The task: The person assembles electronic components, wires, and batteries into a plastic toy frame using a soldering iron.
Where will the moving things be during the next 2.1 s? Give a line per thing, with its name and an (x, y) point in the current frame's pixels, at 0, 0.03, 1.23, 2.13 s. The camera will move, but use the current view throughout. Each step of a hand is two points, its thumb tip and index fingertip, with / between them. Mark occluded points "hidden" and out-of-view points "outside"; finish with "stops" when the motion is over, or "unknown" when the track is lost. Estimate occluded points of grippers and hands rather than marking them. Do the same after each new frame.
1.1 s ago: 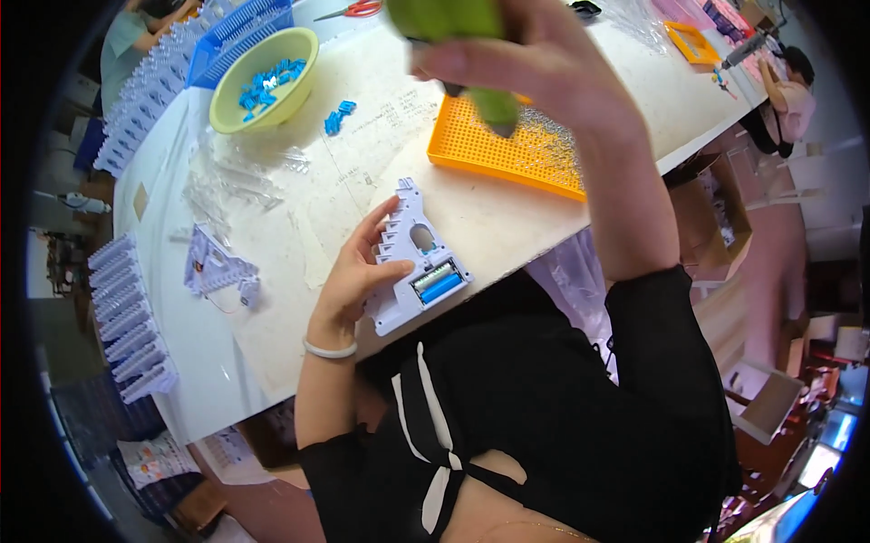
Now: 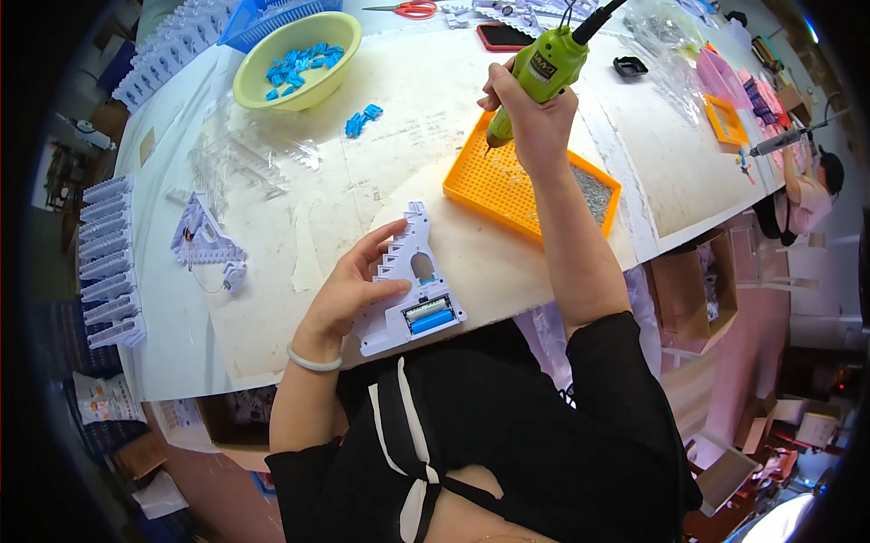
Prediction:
left hand: (412, 295)/(407, 228) (412, 295)/(407, 228) (405, 286)/(412, 240) (423, 270)/(423, 244)

